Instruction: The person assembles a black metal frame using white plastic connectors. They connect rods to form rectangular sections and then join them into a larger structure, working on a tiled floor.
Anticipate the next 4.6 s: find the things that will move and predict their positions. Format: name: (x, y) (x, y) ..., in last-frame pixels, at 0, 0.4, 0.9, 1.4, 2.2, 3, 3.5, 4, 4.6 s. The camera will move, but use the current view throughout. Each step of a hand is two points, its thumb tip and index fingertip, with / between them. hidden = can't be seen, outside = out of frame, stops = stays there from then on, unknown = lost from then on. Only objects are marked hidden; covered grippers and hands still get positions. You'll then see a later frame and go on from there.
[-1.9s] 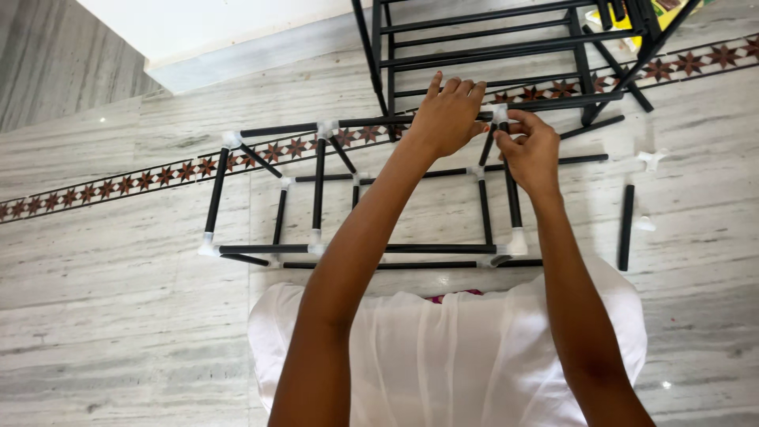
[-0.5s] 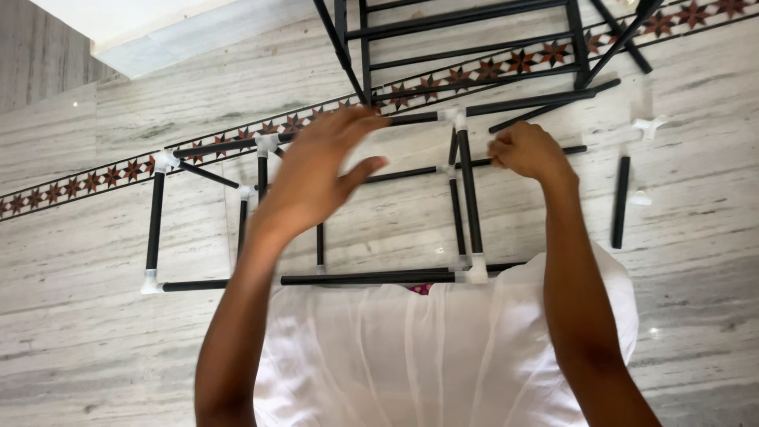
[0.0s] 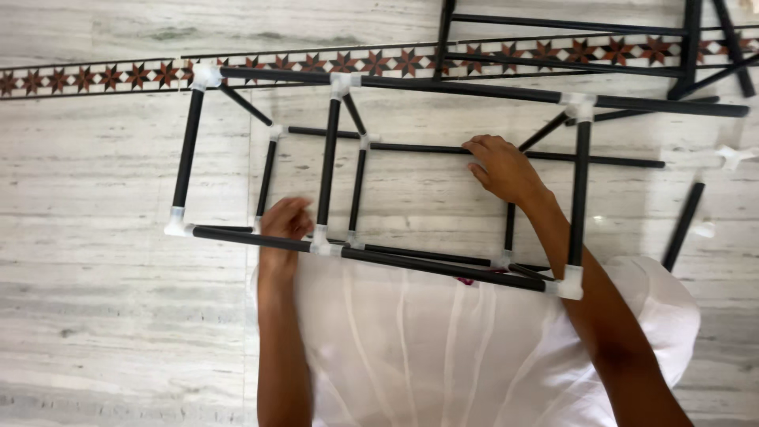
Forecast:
black rod frame with white connectors: (409, 184) (392, 176) (389, 181) (387, 181) (381, 176) (373, 184) (353, 181) (313, 149) (336, 154)
left hand: (298, 204)/(307, 209) (382, 158)/(378, 129) (385, 163)/(376, 154) (388, 162)/(377, 151) (381, 140)/(376, 160) (377, 134)/(373, 148) (342, 135)/(327, 105) (366, 128)/(357, 100) (340, 106)/(357, 122)
right hand: (471, 168)/(467, 148) (473, 163)/(470, 149) (483, 161)/(477, 153) (484, 165)/(473, 157) (473, 170)/(471, 165) (468, 172)/(450, 159) (493, 195)/(482, 193) (586, 118)/(564, 106) (618, 107)/(588, 129)

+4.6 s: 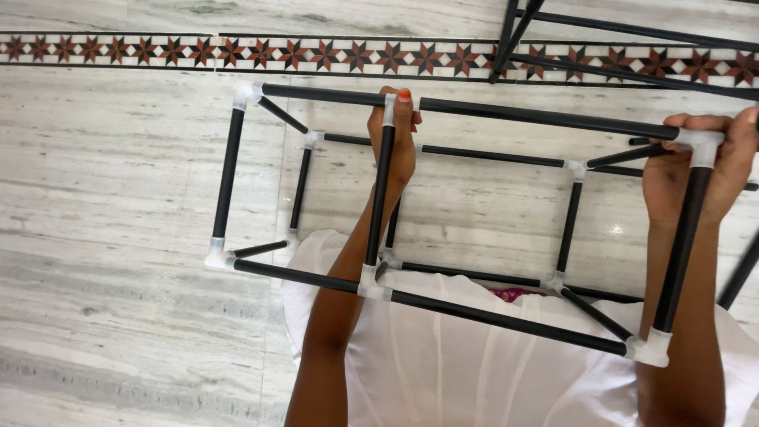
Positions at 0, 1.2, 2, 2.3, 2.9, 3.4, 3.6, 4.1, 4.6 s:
black rod frame with white connectors: (457, 213) (450, 213) (463, 182) (473, 187) (465, 126) (476, 128) (474, 123) (474, 116) (477, 152)
left hand: (401, 94)/(414, 111) (403, 96)/(410, 113) (378, 175)/(374, 152) (376, 267)/(385, 245) (410, 196)/(394, 195) (431, 187)/(405, 209) (423, 183)/(400, 204) (419, 176)/(415, 193) (380, 236)/(400, 170)
right hand: (738, 131)/(691, 151) (706, 123)/(679, 139) (743, 132)/(690, 134) (595, 294)/(584, 258) (558, 226)/(573, 225) (599, 201)/(617, 229) (595, 201)/(617, 224) (587, 195)/(601, 215) (627, 241)/(637, 182)

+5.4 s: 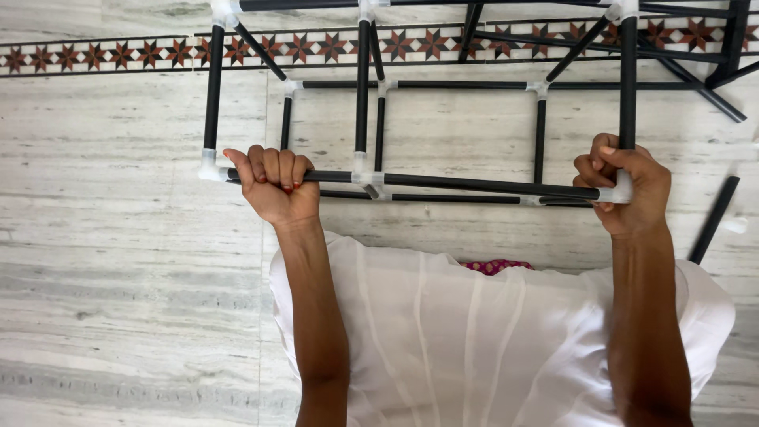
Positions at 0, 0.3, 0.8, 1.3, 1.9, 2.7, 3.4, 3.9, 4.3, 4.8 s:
black rod frame with white connectors: (433, 119) (435, 119) (470, 111) (474, 119) (459, 106) (475, 104) (488, 144) (495, 133) (494, 150) (508, 160)
left hand: (222, 158)/(261, 183) (227, 150)/(266, 177) (236, 196)/(284, 194) (210, 175)/(217, 117) (197, 167)/(225, 145) (306, 135)/(289, 147) (328, 163)/(315, 175) (106, 64)/(148, 64) (302, 40)/(308, 48) (240, 71)/(269, 72)
right hand: (611, 149)/(609, 171) (616, 145)/(601, 159) (727, 145)/(665, 145) outside/(727, 107) (705, 164)/(662, 155) (622, 142)/(618, 177) (558, 215)/(580, 219) outside outside outside

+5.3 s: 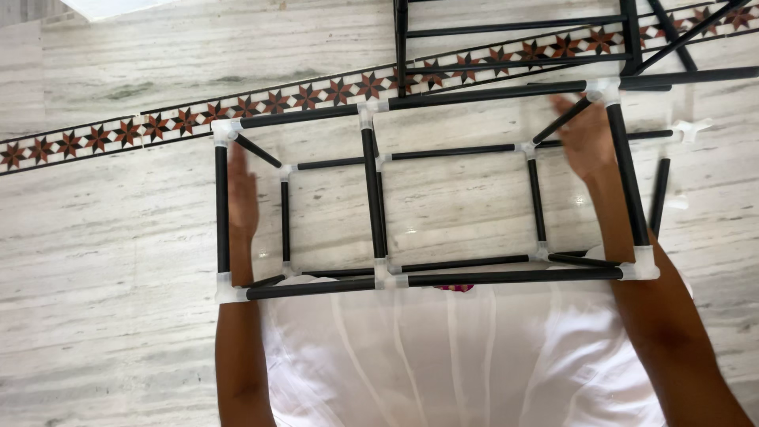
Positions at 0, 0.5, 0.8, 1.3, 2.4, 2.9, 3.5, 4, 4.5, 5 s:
black rod frame with white connectors: (436, 192) (436, 192) (460, 192) (458, 182) (306, 128) (292, 119) stops
long black rod: (617, 88) (617, 88) (617, 88) (617, 88) (617, 88) (617, 88) (617, 88) (617, 88) (625, 99) (645, 143)
left hand: (232, 165)/(238, 142) (212, 191)/(211, 179) (167, 296)/(174, 285) (515, 264)/(495, 246) (354, 224)/(314, 199) (472, 321)/(479, 311) (468, 290)/(462, 280) (460, 303)/(441, 308) (461, 290)/(460, 286) (477, 291)/(476, 284)
right hand: (619, 92)/(568, 95) (606, 121)/(597, 119) (644, 144)/(631, 142) (630, 176)/(615, 173) (553, 193)/(558, 180) (637, 162)/(631, 150) (621, 143)/(637, 137) (564, 121)/(585, 73) (606, 136)/(611, 93) (621, 147)/(638, 127)

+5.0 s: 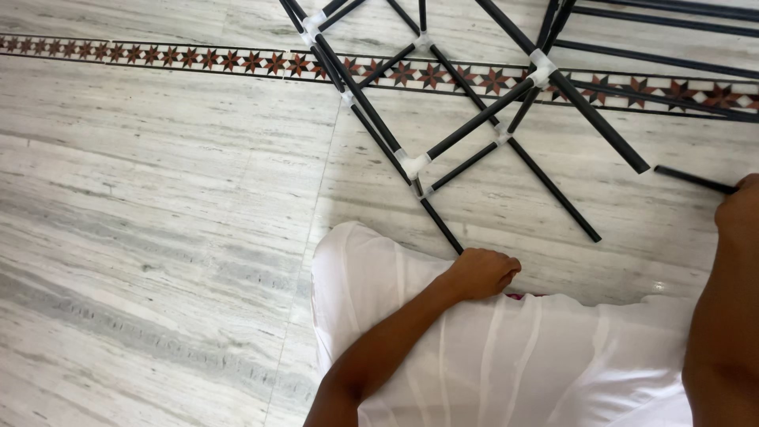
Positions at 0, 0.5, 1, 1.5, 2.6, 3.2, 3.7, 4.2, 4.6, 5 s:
black rod frame with white connectors: (421, 77) (421, 77) (394, 70) (404, 83) (400, 86) (396, 81) (397, 61) (404, 41) (400, 38) (405, 43)
long black rod: (735, 191) outside (416, 206) (412, 205) (392, 214) (396, 212) (434, 188) (449, 187) (454, 182) (478, 110)
left hand: (512, 275)/(514, 270) (357, 167)/(353, 146) (366, 139)/(390, 130) (370, 131)/(398, 130) (367, 134)/(394, 137) (352, 134)/(378, 139) (400, 147)/(379, 124) (432, 214)/(447, 198) (452, 211)/(460, 210) (484, 234)/(490, 225)
right hand: (706, 198)/(731, 184) (739, 172)/outside (453, 248)/(442, 197) (443, 257)/(436, 200) (414, 228)/(405, 205) (414, 263)/(421, 206) (484, 221)/(483, 174) (672, 198)/(675, 187) (598, 196)/(608, 182) (619, 198)/(635, 184)

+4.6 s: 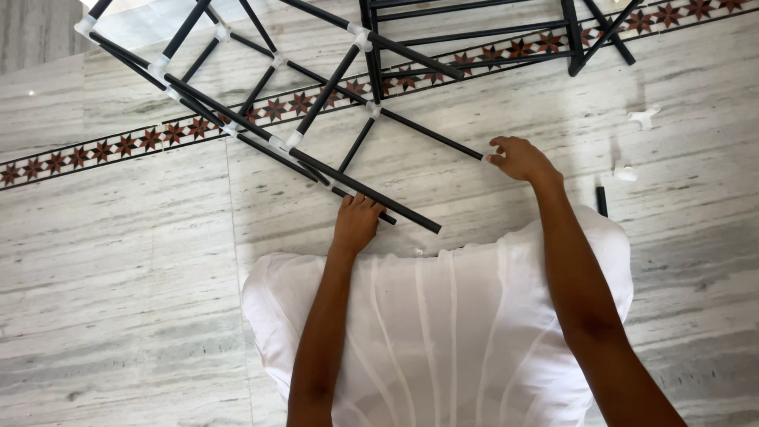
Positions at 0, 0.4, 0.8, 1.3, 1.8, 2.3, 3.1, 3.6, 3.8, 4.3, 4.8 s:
black rod frame with white connectors: (273, 83) (272, 88) (249, 106) (202, 146) (254, 146) (285, 120) (377, 80) (383, 91) (379, 88) (377, 89) (360, 78)
long black rod: (363, 190) (347, 122) (225, 106) outside outside (78, 63) outside (180, 20) (211, 14) (186, 9) outside
left hand: (374, 215)/(381, 212) (390, 224)/(390, 214) (366, 232)/(367, 219) outside (192, 207)/(211, 191) (260, 224)/(284, 220) (292, 197)/(310, 175) (295, 194)/(321, 198) (291, 191)/(322, 193) (326, 186)/(323, 198) (330, 180)/(328, 191)
right hand: (487, 160)/(492, 146) (501, 155)/(511, 141) (498, 160)/(503, 146) (494, 165)/(499, 150) (479, 178)/(482, 164) (425, 182)/(425, 148) (475, 157)/(464, 159) (477, 157)/(472, 157) (474, 157)/(470, 156) (460, 144)/(465, 154) (452, 130)/(462, 137)

